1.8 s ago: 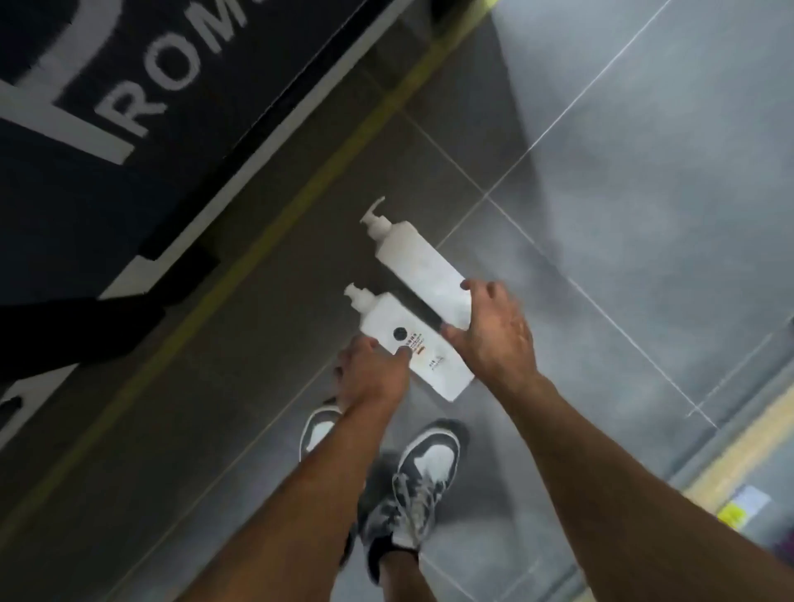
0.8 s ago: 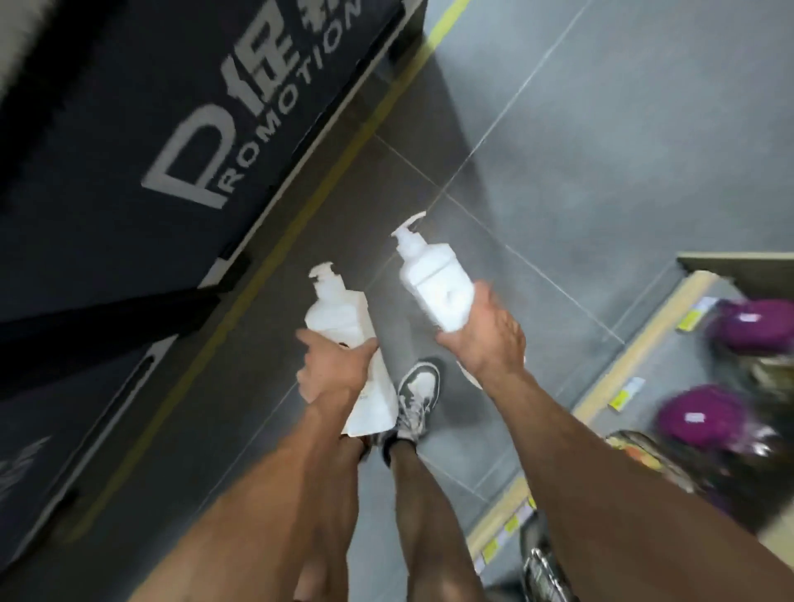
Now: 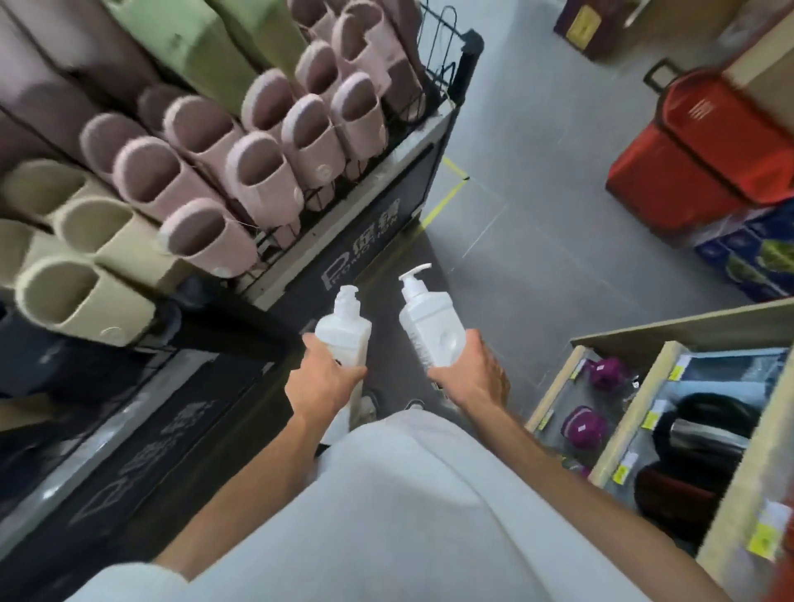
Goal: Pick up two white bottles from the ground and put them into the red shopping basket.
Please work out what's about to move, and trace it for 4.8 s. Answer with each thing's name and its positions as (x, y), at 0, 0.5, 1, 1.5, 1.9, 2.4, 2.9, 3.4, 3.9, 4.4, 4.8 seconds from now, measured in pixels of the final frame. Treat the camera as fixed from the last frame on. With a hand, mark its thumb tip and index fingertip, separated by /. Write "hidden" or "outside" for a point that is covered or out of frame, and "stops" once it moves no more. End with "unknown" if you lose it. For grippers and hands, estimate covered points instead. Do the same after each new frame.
white pump bottle with black round logo: (340, 360) (280, 431) outside outside outside outside outside outside hidden hidden hidden
white pump bottle with long nozzle: (439, 341) (388, 359) (322, 447) outside outside outside outside hidden hidden hidden hidden
left hand: (366, 366)/(315, 344) (303, 413)/(237, 424) (252, 585)/outside outside outside outside outside unknown
right hand: (428, 374)/(461, 345) (396, 380)/(401, 345) (339, 465)/(331, 422) outside/(226, 572) outside outside outside outside outside unknown

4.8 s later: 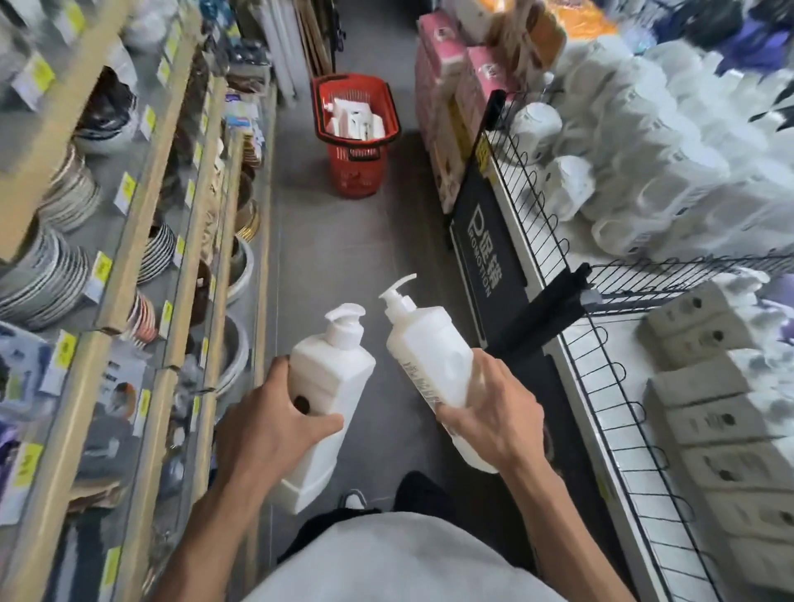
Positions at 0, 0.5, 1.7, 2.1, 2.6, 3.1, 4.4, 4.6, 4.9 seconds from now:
white pump bottle with black round logo: (320, 412) (334, 250) (315, 101) (322, 65) (316, 40) (293, 14) outside outside outside
white pump bottle with long nozzle: (443, 379) (431, 245) (396, 120) (393, 78) (386, 59) (360, 29) outside outside outside
left hand: (344, 419)/(302, 378) (352, 250)/(315, 219) (328, 101)/(305, 87) (334, 60)/(309, 55) (327, 37)/(304, 33) (303, 13)/(283, 7) outside outside outside
right hand: (438, 409)/(465, 364) (426, 268)/(447, 242) (388, 127)/(409, 115) (387, 84)/(404, 77) (380, 66)/(395, 57) (354, 35)/(371, 26) outside outside outside

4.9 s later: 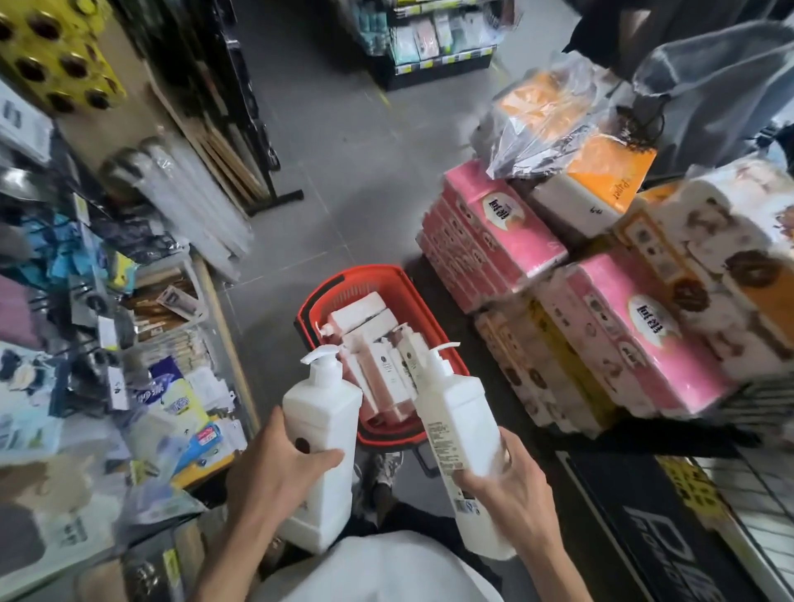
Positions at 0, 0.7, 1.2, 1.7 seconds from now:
white pump bottle with black round logo: (318, 457) (360, 372) (372, 360) (368, 362)
white pump bottle with long nozzle: (466, 457) (436, 375) (403, 359) (401, 357)
left hand: (344, 454)/(300, 425) (374, 374)/(346, 354) (386, 356)/(359, 353) (375, 359)/(355, 355)
right hand: (457, 475)/(486, 437) (431, 389)/(450, 365) (394, 365)/(410, 359) (409, 363)/(415, 353)

